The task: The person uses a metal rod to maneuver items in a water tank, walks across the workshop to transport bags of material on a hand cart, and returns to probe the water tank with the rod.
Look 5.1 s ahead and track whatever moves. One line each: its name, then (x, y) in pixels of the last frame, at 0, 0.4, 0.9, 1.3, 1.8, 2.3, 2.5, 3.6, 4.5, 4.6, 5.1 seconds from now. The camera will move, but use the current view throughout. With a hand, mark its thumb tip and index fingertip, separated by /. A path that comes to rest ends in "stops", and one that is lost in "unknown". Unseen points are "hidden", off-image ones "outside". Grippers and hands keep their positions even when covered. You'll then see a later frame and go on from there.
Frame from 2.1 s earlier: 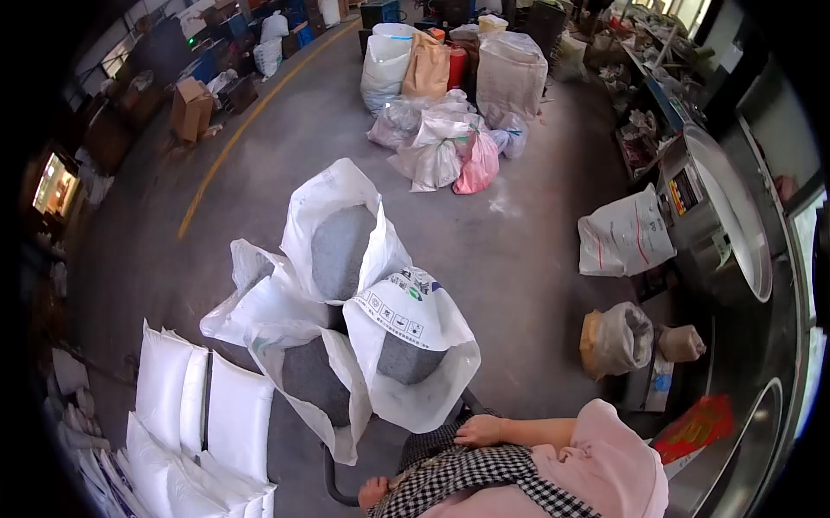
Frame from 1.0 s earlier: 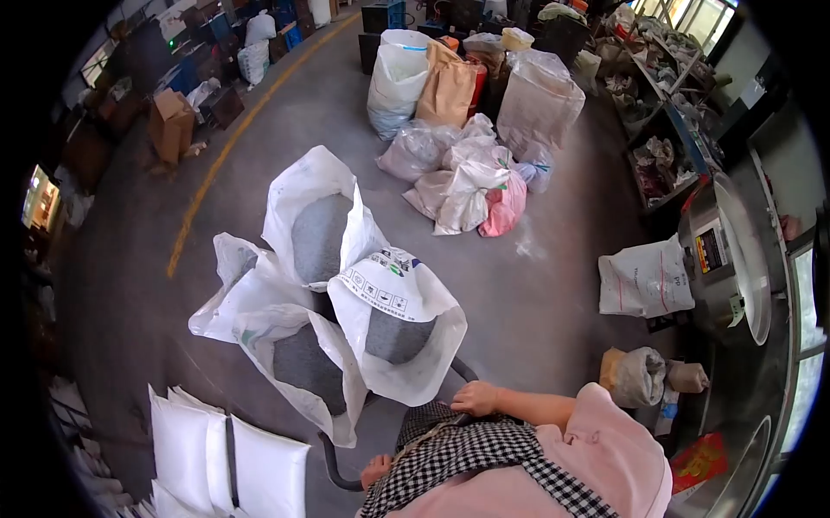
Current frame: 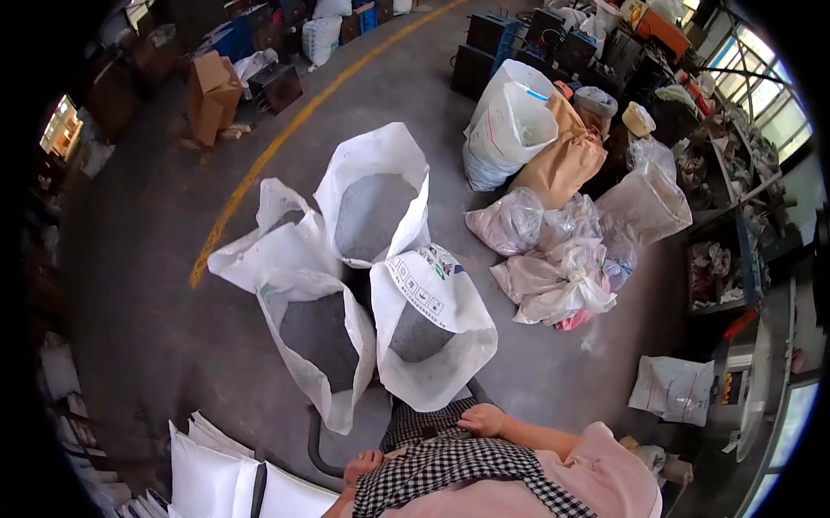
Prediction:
hand cart loaded with white sacks: (363, 315) (327, 219) (313, 140) (310, 93) (333, 45) (358, 20) (365, 12) outside outside outside outside
left hand: (378, 458)/(373, 460) (301, 357)/(298, 353) (254, 233)/(256, 223) (257, 156)/(260, 147) (283, 84)/(286, 78) (316, 42)/(319, 37) (327, 31)/(331, 27) outside outside outside outside
right hand: (466, 429)/(462, 424) (389, 343)/(385, 335) (328, 230)/(326, 223) (320, 160)/(318, 150) (332, 87)/(333, 80) (355, 47)/(357, 42) (363, 34)/(365, 30) (421, 3)/(423, 1) outside outside outside

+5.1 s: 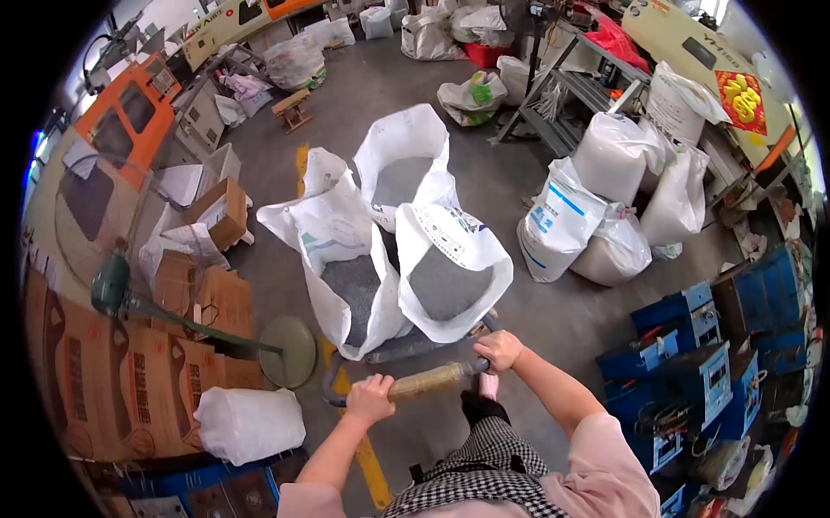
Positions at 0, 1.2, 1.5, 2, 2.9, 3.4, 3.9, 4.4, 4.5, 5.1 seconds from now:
hand cart loaded with white sacks: (392, 269) (353, 103) (353, 85) (357, 62) (362, 38) (359, 32) (359, 28) (362, 26) (365, 25) (374, 24)
left hand: (391, 397)/(391, 385) (323, 84)/(324, 79) (324, 64)/(324, 60) (330, 38)/(331, 35) (344, 13)/(344, 12) (339, 9)/(339, 8) (334, 6)/(336, 6) (335, 4)/(336, 3) (336, 3)/(337, 3) outside
right hand: (486, 363)/(485, 352) (373, 76)/(371, 69) (366, 56)/(364, 51) (365, 34)/(364, 30) (371, 10)/(370, 8) (363, 6)/(362, 4) (357, 4)/(357, 2) outside outside outside

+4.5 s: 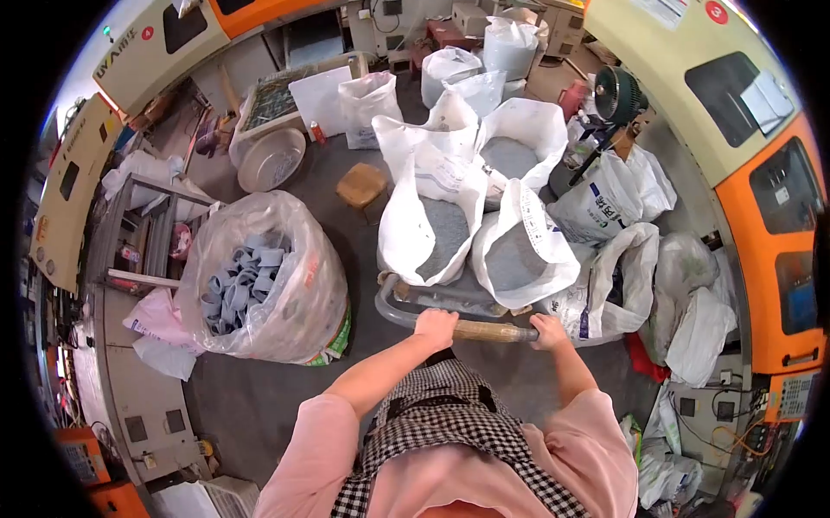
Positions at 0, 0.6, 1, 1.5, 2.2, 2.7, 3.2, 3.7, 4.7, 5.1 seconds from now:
hand cart loaded with white sacks: (476, 240) (494, 230) (498, 233) (414, 200) stops
left hand: (448, 335)/(449, 322) (432, 274)/(434, 258) (296, 261)/(296, 251) (285, 200)/(283, 197) (295, 141)/(294, 144) (271, 105)/(270, 106) (273, 96)/(273, 98) (307, 74)/(304, 77) (355, 66)/(350, 71) (391, 52)/(388, 57)
right hand: (532, 341)/(533, 324) (561, 317)/(559, 293) (570, 287)/(572, 282) (424, 110)/(421, 101) (380, 72)/(379, 69) (339, 69)/(342, 70) (343, 68)/(347, 69) (378, 60)/(386, 66) (377, 46)/(380, 45) (371, 59)/(371, 59)

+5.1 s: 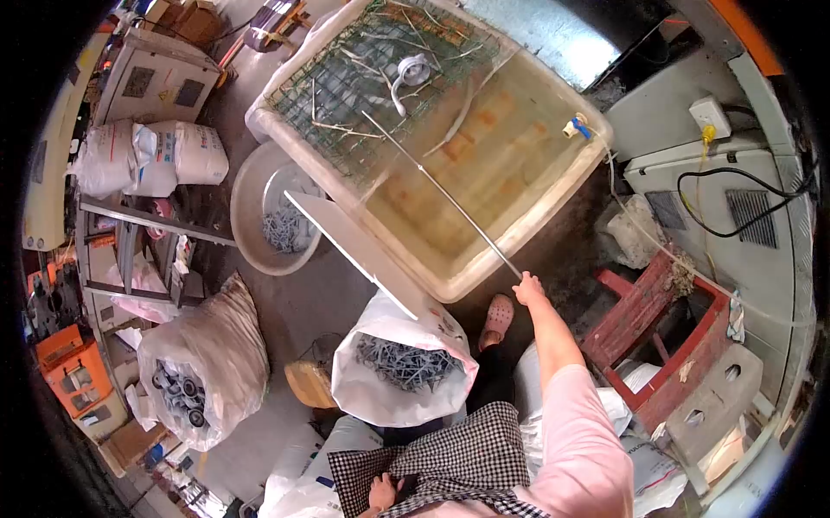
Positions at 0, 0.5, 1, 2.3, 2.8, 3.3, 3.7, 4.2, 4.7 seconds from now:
long thin metal rod: (444, 193) (426, 195) (436, 109) (489, 125) (475, 132) (468, 136) (464, 136) (459, 135) (456, 132)
gray molded plastic fitting: (412, 71) (412, 71) (412, 71) (416, 49) (413, 47) (412, 45) stops
left hand: (397, 479)/(385, 477) (383, 487)/(380, 488) (384, 488)/(380, 490) (363, 496)/(362, 481) (365, 505)/(359, 489) (363, 513)/(358, 506) (366, 507)/(359, 492) (366, 514)/(359, 501) (365, 514)/(357, 503)
right hand: (517, 288)/(526, 276) (480, 303)/(490, 294) (514, 236)/(522, 209) (584, 263)/(590, 241) (555, 258)/(561, 240) (538, 265)/(545, 245) unknown

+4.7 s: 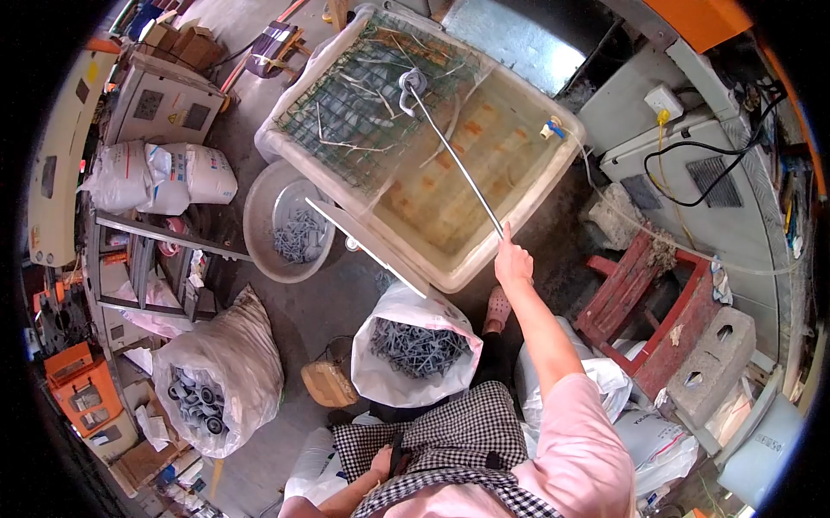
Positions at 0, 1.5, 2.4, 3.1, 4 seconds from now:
long thin metal rod: (458, 161) (460, 147) (465, 157) (538, 214) (535, 190)
gray molded plastic fitting: (412, 83) (402, 83) (392, 50) (498, 106) (478, 109)
left hand: (408, 458)/(399, 453) (429, 446)/(421, 447) (425, 445)/(417, 441) (400, 451)/(391, 448) (415, 449)/(407, 441)
right hand: (501, 245)/(510, 224) (504, 199)/(511, 205) (523, 272)/(524, 279) (561, 311)/(560, 313) (580, 255)/(584, 250)

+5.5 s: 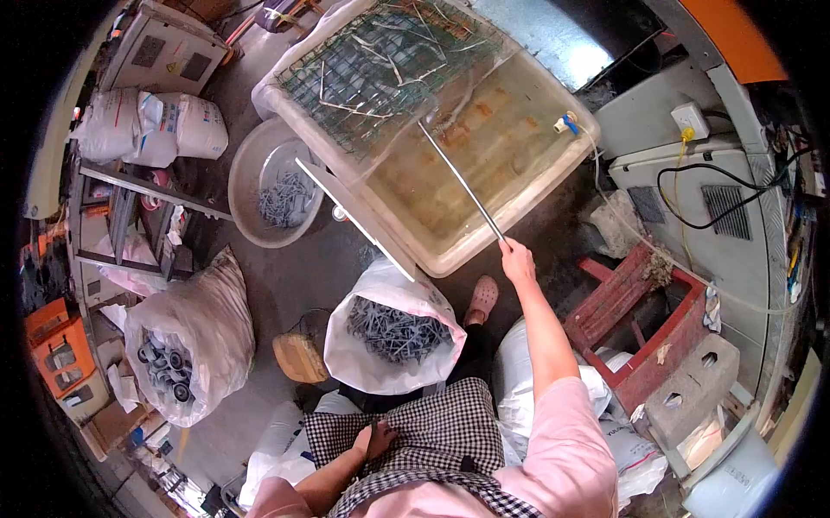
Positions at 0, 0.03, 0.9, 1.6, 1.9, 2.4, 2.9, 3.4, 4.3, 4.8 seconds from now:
long thin metal rod: (463, 181) (458, 178) (447, 165) (453, 135) (445, 124) (468, 171) (486, 236) (498, 306) (496, 336) (482, 345)
left hand: (395, 433)/(386, 429) (395, 433)/(387, 429) (392, 427)/(385, 422) (402, 418)/(393, 418) (413, 415)/(406, 413) (407, 416)/(398, 415) (372, 421)/(365, 415) (305, 410)/(299, 406) stops
right hand: (503, 242)/(506, 241) (499, 237)/(501, 237) (468, 224)/(470, 228) (463, 177)/(462, 186) (458, 156)/(460, 163) (490, 252)/(490, 254) (514, 346)/(518, 351) (500, 394)/(504, 396) (505, 408)/(510, 406) (500, 405)/(512, 405)

